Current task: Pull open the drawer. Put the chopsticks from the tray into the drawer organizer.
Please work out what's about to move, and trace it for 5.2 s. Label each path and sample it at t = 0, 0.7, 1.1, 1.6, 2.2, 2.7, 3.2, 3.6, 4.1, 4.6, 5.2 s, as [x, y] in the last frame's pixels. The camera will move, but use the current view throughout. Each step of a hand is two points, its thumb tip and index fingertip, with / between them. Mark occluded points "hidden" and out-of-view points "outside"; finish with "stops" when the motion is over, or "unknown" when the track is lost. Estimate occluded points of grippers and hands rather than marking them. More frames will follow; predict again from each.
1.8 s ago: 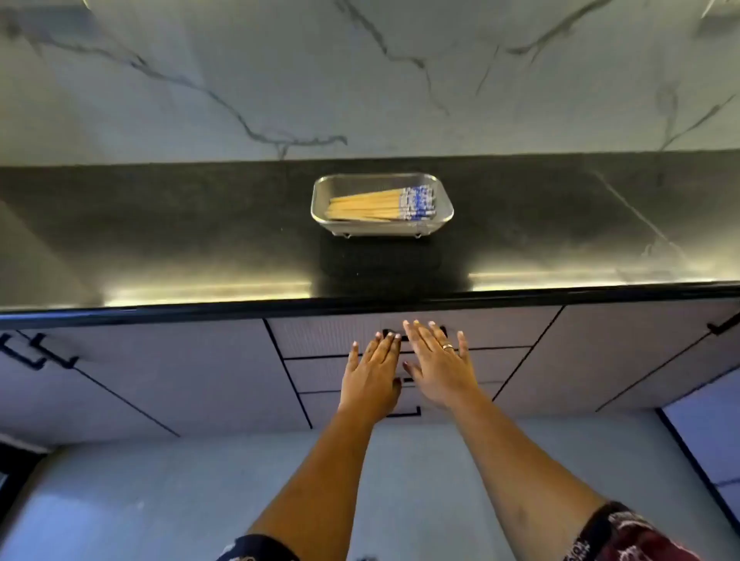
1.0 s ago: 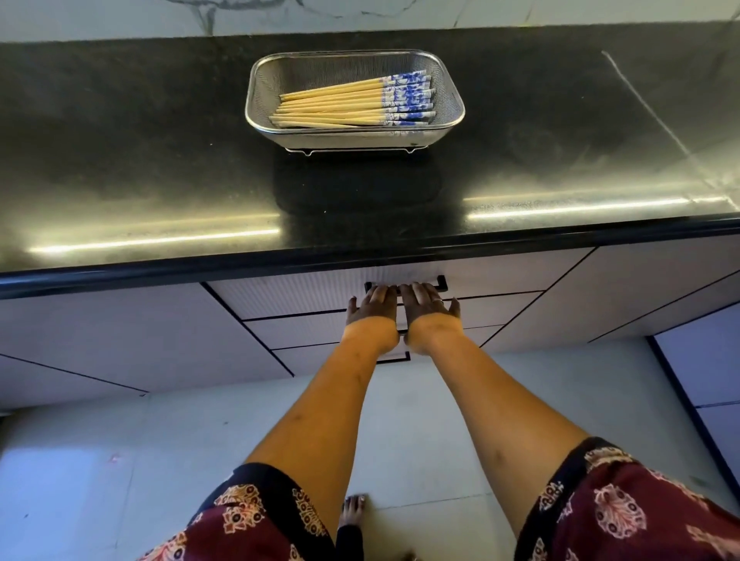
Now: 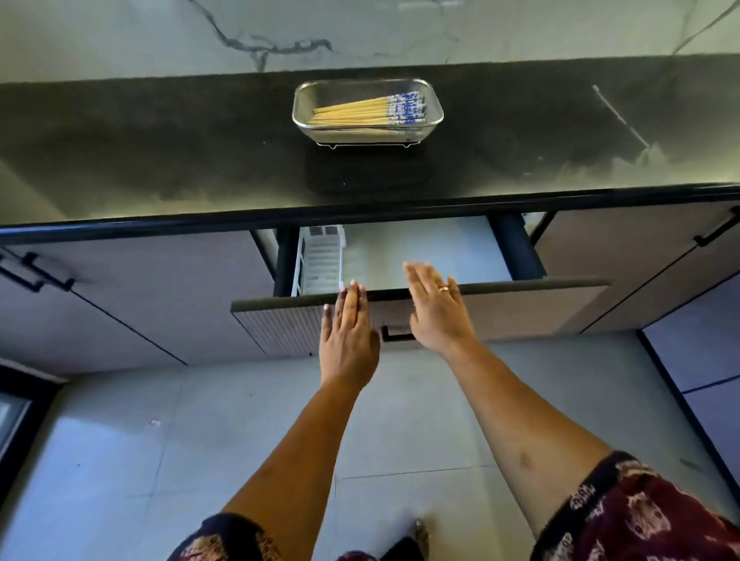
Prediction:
wide kitchen drawer: [410, 283] [419, 321] [427, 333] [443, 313] stops
bunch of blue-patterned wooden chopsticks: hidden hidden hidden hidden hidden hidden hidden hidden [356, 129] [356, 110] [356, 117]
left hand: [371, 325]/[353, 284] [344, 458]/[349, 399] [342, 519]/[352, 451] [315, 445]/[300, 386] [259, 259]/[232, 202] [149, 208]/[142, 159] [191, 155]/[193, 111] [275, 114]/[285, 91] [301, 106]/[307, 121] [294, 92]/[312, 83] [295, 92]/[313, 82]
right hand: [417, 309]/[410, 262] [413, 462]/[424, 385] [413, 512]/[420, 434] [349, 434]/[347, 372] [280, 269]/[286, 204] [165, 213]/[182, 161] [244, 153]/[259, 114] [331, 106]/[334, 98] [335, 126]/[341, 127] [334, 105]/[336, 108] [330, 113]/[334, 118]

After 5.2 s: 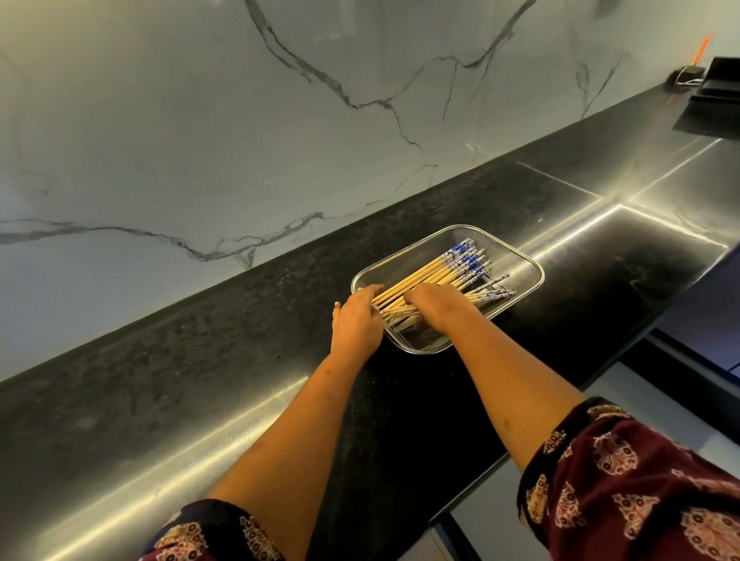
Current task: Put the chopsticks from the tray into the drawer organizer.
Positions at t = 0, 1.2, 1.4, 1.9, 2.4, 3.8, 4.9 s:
bunch of blue-patterned wooden chopsticks: [449, 302] [314, 292] [305, 318] [301, 323] [318, 337] outside outside
left hand: [368, 305]/[379, 283] [317, 308]/[324, 297] [311, 335]/[313, 322] [321, 343]/[317, 330] [327, 341]/[347, 337] outside outside
right hand: [415, 309]/[414, 309] [287, 239]/[277, 244] [273, 280]/[265, 283] [269, 293]/[258, 293] [288, 276]/[269, 285] outside outside

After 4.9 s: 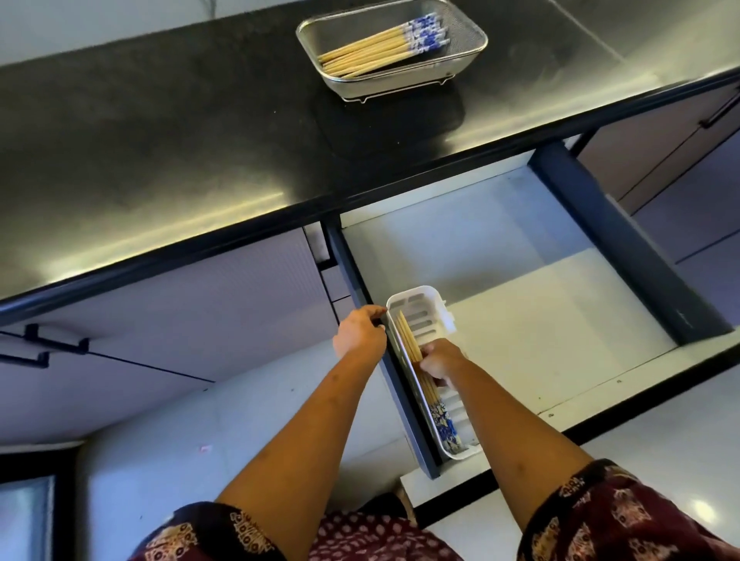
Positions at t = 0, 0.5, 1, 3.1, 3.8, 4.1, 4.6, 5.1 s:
bunch of blue-patterned wooden chopsticks: hidden hidden hidden [386, 64] [394, 70] [397, 43] outside outside
left hand: [377, 324]/[384, 307] [395, 332]/[387, 306] [396, 334]/[387, 306] [315, 49]/[309, 39] [316, 51]/[308, 42] [311, 48]/[288, 33] outside outside
right hand: [421, 366]/[416, 363] [416, 356]/[411, 350] [427, 352]/[422, 351] [372, 54]/[389, 69] [382, 66]/[389, 68] [382, 41]/[388, 45] outside outside

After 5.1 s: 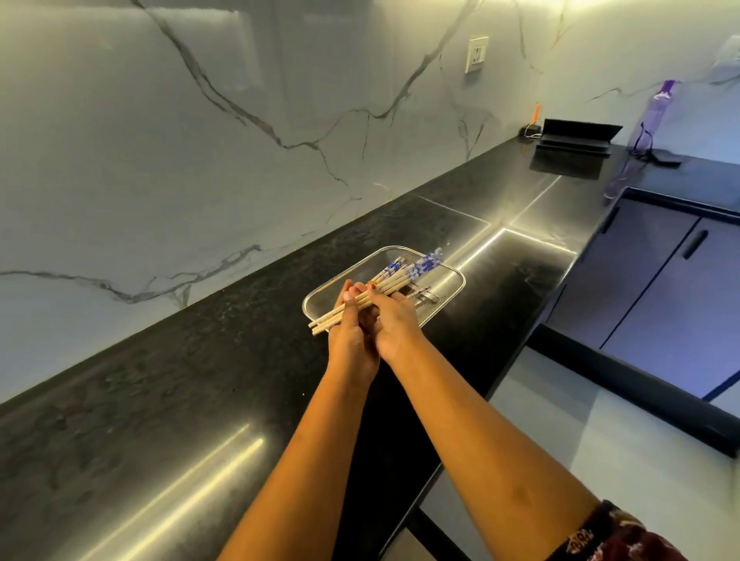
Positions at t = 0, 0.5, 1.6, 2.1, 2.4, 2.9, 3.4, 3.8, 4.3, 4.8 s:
bunch of blue-patterned wooden chopsticks: [377, 291] [322, 307] [294, 305] [319, 283] [293, 275] [337, 291] [451, 324] [566, 408] [633, 526] outside
left hand: [351, 292]/[360, 282] [299, 287]/[310, 279] [304, 297]/[310, 288] [322, 266]/[332, 257] [291, 257]/[295, 251] [328, 267]/[329, 261] [453, 310]/[456, 303] [531, 386]/[540, 382] [619, 504]/[632, 496] [527, 548]/[522, 518]
right hand: [366, 289]/[362, 284] [387, 298]/[390, 293] [376, 287]/[368, 278] [325, 279]/[331, 283] [368, 258]/[357, 278] [434, 284]/[399, 290] [521, 319]/[465, 326] [574, 378]/[543, 391] [581, 492]/[568, 496] [591, 553]/outside

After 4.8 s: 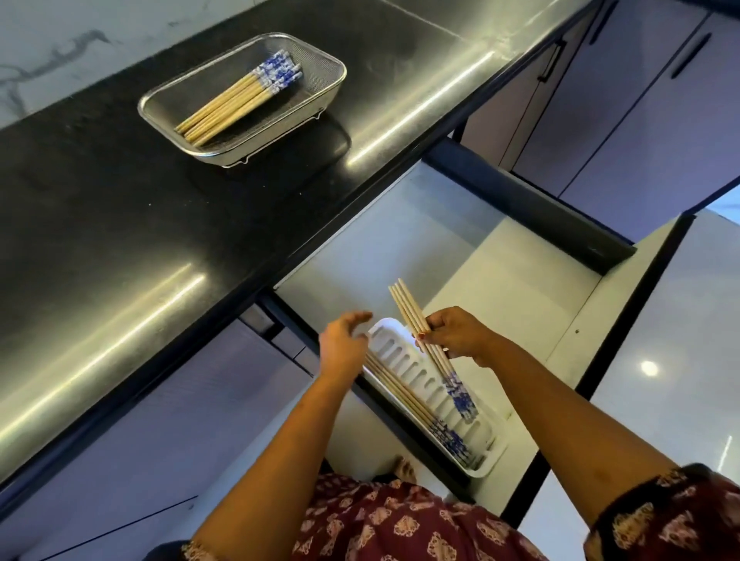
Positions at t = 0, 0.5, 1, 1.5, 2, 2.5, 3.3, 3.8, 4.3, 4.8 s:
bunch of blue-patterned wooden chopsticks: [434, 349] [425, 389] [420, 401] [417, 400] [418, 402] [426, 403] stops
left hand: [363, 335]/[368, 315] [357, 346]/[365, 331] [356, 347]/[364, 333] [358, 345]/[363, 333] [357, 348]/[364, 334] [315, 251]/[319, 236] [194, 99]/[200, 89] [213, 109]/[221, 101] [215, 112]/[225, 104] [212, 92]/[221, 88]
right hand: [417, 337]/[416, 343] [411, 371]/[415, 372] [407, 363]/[398, 373] [410, 378]/[402, 362] [392, 372]/[397, 378] [332, 257]/[336, 270] [233, 100]/[237, 102] [242, 112]/[252, 114] [239, 111]/[244, 115] [241, 102]/[237, 99]

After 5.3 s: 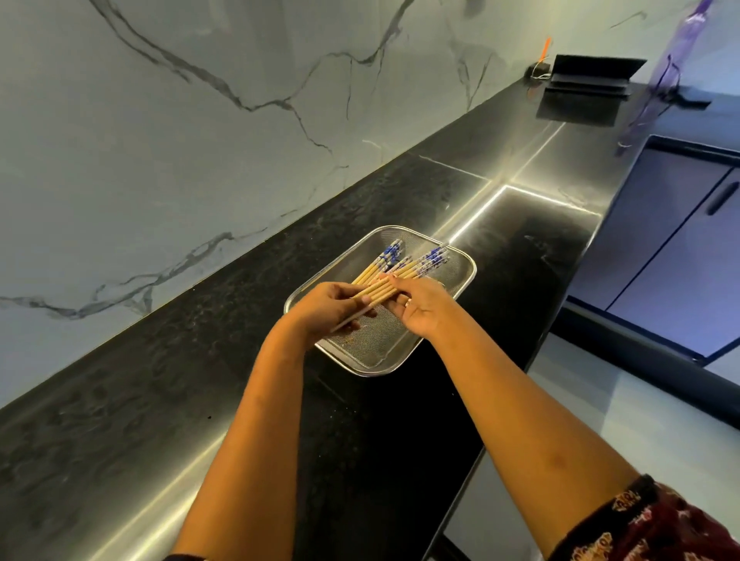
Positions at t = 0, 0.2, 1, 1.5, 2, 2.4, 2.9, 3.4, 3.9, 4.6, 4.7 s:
bunch of blue-patterned wooden chopsticks: [387, 289] [402, 287] [517, 468] [538, 494] [540, 512] [585, 559] outside outside outside outside outside
left hand: [366, 298]/[378, 294] [374, 296]/[385, 288] [507, 458]/[543, 466] [554, 483]/[577, 487] [558, 498]/[581, 507] [581, 519]/[608, 523] outside/[670, 558] outside/[543, 549] outside/[532, 546] outside/[529, 549] outside/[528, 548]
right hand: [386, 282]/[382, 278] [406, 276]/[405, 272] [649, 428]/[611, 406] [664, 456]/[603, 449] [675, 474]/[603, 469] [647, 482]/[612, 465] outside outside outside outside outside

